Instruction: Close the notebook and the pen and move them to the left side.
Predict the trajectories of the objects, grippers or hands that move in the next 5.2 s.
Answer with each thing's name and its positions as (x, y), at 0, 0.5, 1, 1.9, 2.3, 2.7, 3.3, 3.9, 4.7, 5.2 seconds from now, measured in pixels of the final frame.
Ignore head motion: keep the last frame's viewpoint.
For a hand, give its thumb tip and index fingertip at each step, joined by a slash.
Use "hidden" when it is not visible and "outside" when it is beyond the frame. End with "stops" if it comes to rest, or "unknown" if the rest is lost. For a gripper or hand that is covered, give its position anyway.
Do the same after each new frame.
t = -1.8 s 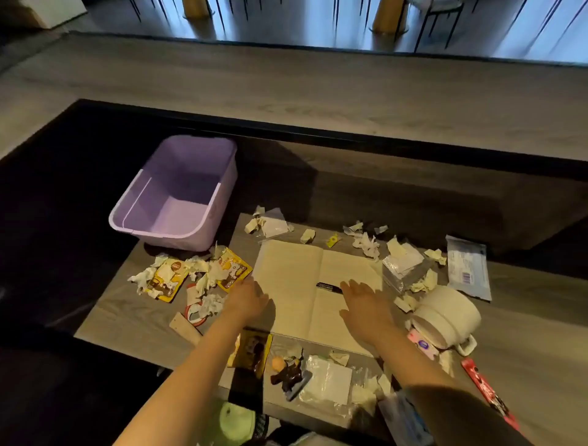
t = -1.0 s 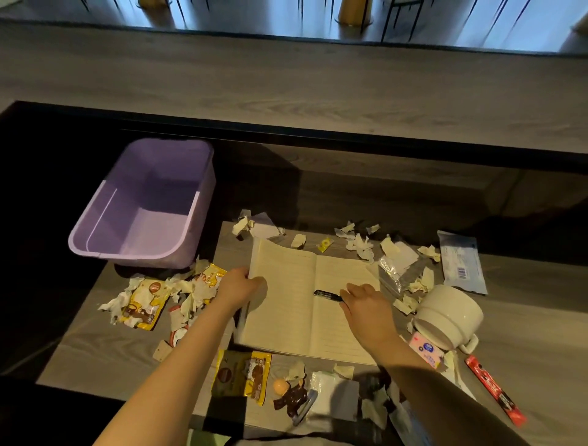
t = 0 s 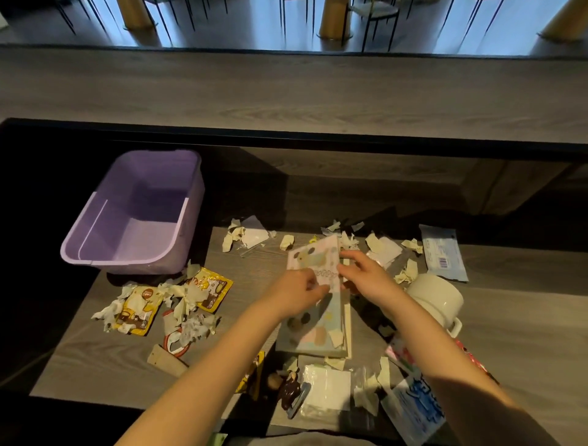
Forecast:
puppy-cover notebook: (315, 296) (320, 303) (321, 301) (300, 311) (258, 335) (232, 308) (244, 314) (240, 316) (96, 346) (99, 336)
yellow snack packet: (210, 289) (210, 289) (210, 289) (210, 289) (210, 289) (210, 289) (221, 282) (239, 284) (265, 286) (265, 286)
yellow snack packet: (137, 309) (137, 309) (137, 309) (137, 309) (137, 309) (140, 305) (184, 304) (192, 309) (204, 316) (204, 316)
beige tube: (168, 361) (168, 361) (168, 361) (168, 361) (168, 361) (168, 361) (176, 372) (184, 389) (185, 376) (185, 376)
pile of torn paper scraps: (182, 302) (182, 302) (182, 302) (182, 302) (182, 302) (187, 299) (202, 300) (204, 293) (219, 300) (219, 300)
left hand: (328, 283)/(319, 286) (301, 308)/(286, 288) (306, 301)/(290, 294) (276, 309)/(262, 301) (233, 337)/(218, 328) (144, 323)/(119, 300) (180, 315)/(161, 297) (189, 310)/(194, 297) (91, 332)/(79, 325) (104, 324)/(78, 305)
right hand: (334, 263)/(332, 254) (345, 303)/(349, 276) (340, 315)/(345, 283) (324, 306)/(323, 292) (281, 317)/(281, 303) (255, 295)/(257, 288) (267, 306)/(271, 298) (267, 306)/(270, 302) (115, 350)/(117, 335) (111, 351)/(126, 323)

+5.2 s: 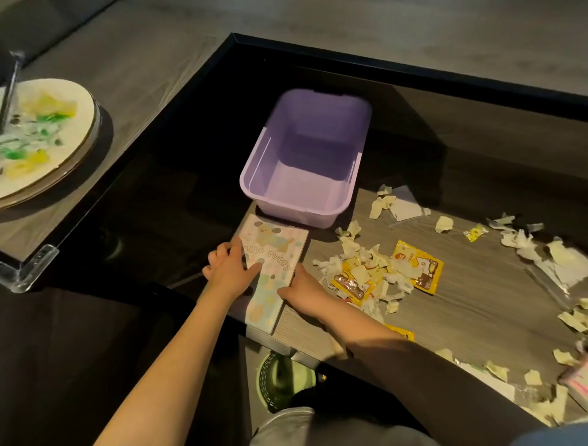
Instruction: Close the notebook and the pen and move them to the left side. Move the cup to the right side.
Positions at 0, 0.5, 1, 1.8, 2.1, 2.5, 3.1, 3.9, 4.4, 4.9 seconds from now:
white mug: outside outside outside outside outside outside outside (583, 311) (584, 289) outside
pale blue packet with barcode: outside outside outside outside outside outside outside outside outside (580, 292)
small cluster of torn paper scraps: outside outside outside outside outside outside outside outside outside (582, 341)
left hand: (260, 260)/(238, 236) (264, 237)/(252, 217) (288, 223)/(284, 207) (403, 300)/(407, 278) (469, 311)/(469, 272) (532, 332)/(511, 293) outside outside outside outside
right hand: (277, 290)/(283, 265) (331, 236)/(333, 228) (326, 237)/(329, 199) (479, 309)/(471, 293) (581, 334)/(583, 310) outside outside outside outside outside

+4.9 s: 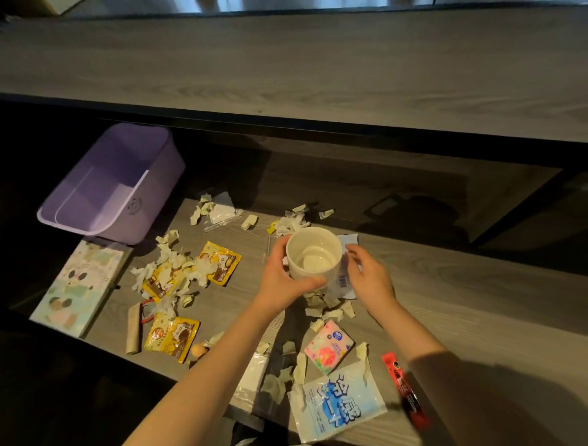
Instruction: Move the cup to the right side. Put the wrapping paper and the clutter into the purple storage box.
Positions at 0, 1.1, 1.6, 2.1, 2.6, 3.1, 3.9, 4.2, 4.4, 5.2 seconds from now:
white mug: (314, 257) (396, 257) stops
blue cooling-wipe packet with large lettering: (337, 402) (337, 402) (337, 402) (337, 402) (337, 402) (337, 402) (310, 374) (294, 363) (274, 338) (98, 269)
red stick sachet: (405, 389) (405, 389) (405, 389) (405, 389) (405, 389) (334, 330) (344, 322) (337, 313) (327, 313) (150, 253)
pink tissue pack: (329, 347) (329, 347) (329, 347) (329, 347) (302, 323) (302, 316) stops
small cluster of torn paper scraps: (328, 310) hidden hidden (309, 286) stops
left hand: (325, 282)/(301, 236) (392, 280)/(381, 229) (334, 309)/(326, 283) (346, 397)/(312, 325) (310, 370)/(273, 321) (296, 384)/(280, 363) (293, 374)/(286, 376) (280, 358)/(274, 375) (260, 342)/(252, 361) (92, 277)/(91, 272)
right hand: (348, 257)/(347, 244) (407, 244)/(421, 237) (354, 281)/(353, 268) (367, 352)/(376, 327) (312, 325)/(320, 301) (328, 335)/(334, 319) (345, 330)/(348, 336) (336, 323)/(333, 310) (324, 321)/(320, 320) (163, 258)/(160, 250)

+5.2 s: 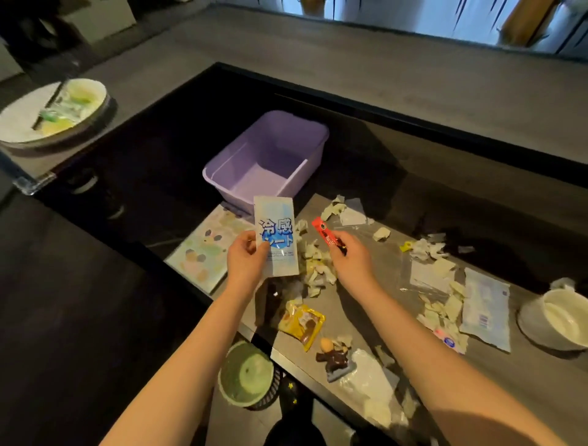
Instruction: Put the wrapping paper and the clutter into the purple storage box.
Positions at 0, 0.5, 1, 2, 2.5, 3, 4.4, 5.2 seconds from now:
blue cooling-wipe packet with large lettering: (276, 235) (250, 155) (274, 186) stops
red stick sachet: (328, 235) (282, 167) (294, 167) (246, 181) (254, 189) (256, 185) stops
yellow snack packet: (345, 261) (345, 261) (345, 261) (345, 261) (345, 261) (344, 261) (297, 257) (298, 277)
small dark figurine with orange head: (334, 358) (334, 358) (334, 358) (334, 358) (334, 358) (334, 358) (334, 358) (328, 333)
left hand: (264, 240)/(263, 235) (241, 155)/(241, 155) (267, 189)/(262, 189) (250, 176)/(249, 179) (256, 179)/(251, 178) (303, 220)/(296, 198) (295, 245)/(298, 241) (298, 265)/(302, 264)
right hand: (330, 243)/(324, 235) (294, 181)/(292, 178) (302, 182)/(301, 176) (317, 206)/(314, 198) (337, 221)/(335, 217) (352, 259)/(358, 245) (303, 276)/(306, 280) (322, 338)/(328, 316)

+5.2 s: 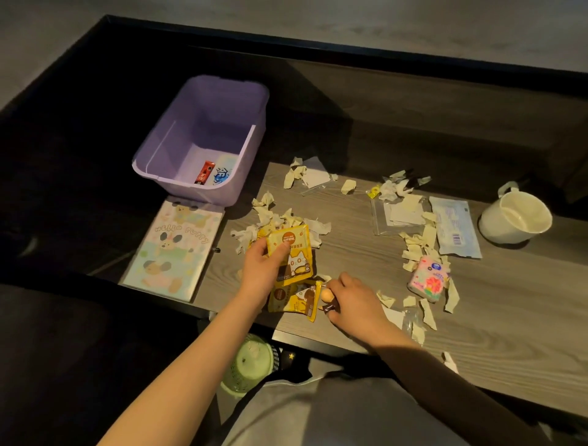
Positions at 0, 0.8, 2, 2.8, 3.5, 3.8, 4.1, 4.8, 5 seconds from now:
yellow snack packet: (290, 255) (220, 176) (216, 179) stops
small dark figurine with orange head: (331, 299) (295, 180) (247, 142) (188, 180) (193, 178) stops
clear plastic bag with white pad: (393, 320) (393, 320) (393, 320) (393, 320) (393, 320) (393, 320) (393, 320) (393, 320) (381, 323)
left hand: (287, 242)/(290, 241) (208, 168)/(214, 162) (200, 147)/(195, 146) (161, 164)/(149, 149) (162, 162)/(150, 153) (194, 159)/(177, 141) (274, 193)/(260, 174) (385, 318)/(363, 290) (391, 334)/(355, 297)
right hand: (328, 306)/(326, 284) (289, 168)/(282, 167) (235, 131)/(239, 118) (180, 173)/(184, 167) (185, 157)/(187, 146) (229, 159)/(227, 143) (323, 191)/(318, 169) (440, 307)/(425, 283) (427, 344)/(410, 308)

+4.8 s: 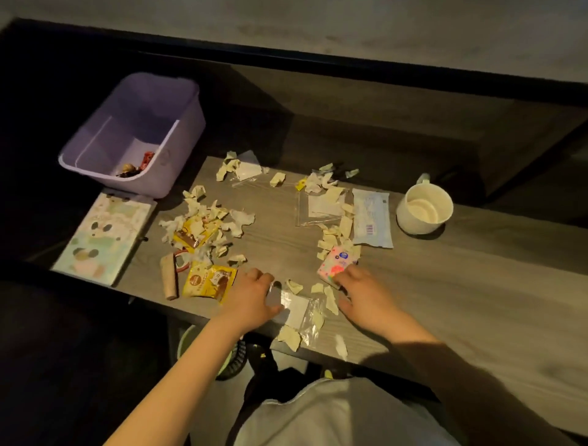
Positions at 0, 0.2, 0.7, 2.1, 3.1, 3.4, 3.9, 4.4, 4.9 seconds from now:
clear plastic bag with white pad: (294, 310) (292, 311) (291, 306) (239, 240) (240, 242) (209, 217) (105, 152) (153, 163) (149, 161)
pink tissue pack: (336, 265) (336, 265) (336, 265) hidden (310, 230) (266, 203) (165, 152) (154, 148) (148, 144)
left hand: (284, 305)/(272, 279) (292, 320)/(266, 286) (290, 305)/(262, 289) (238, 245)/(234, 245) (227, 241)/(226, 244) (191, 211)/(185, 203) (83, 148)/(76, 145) (146, 170)/(142, 165) (145, 146)/(141, 139)
right hand: (334, 295)/(328, 273) (316, 329)/(309, 295) (319, 369)/(298, 344) (317, 250)/(308, 237) (305, 238)/(298, 219) (253, 203)/(259, 181) (167, 142)/(173, 130) (157, 139)/(167, 128) (155, 136)/(160, 124)

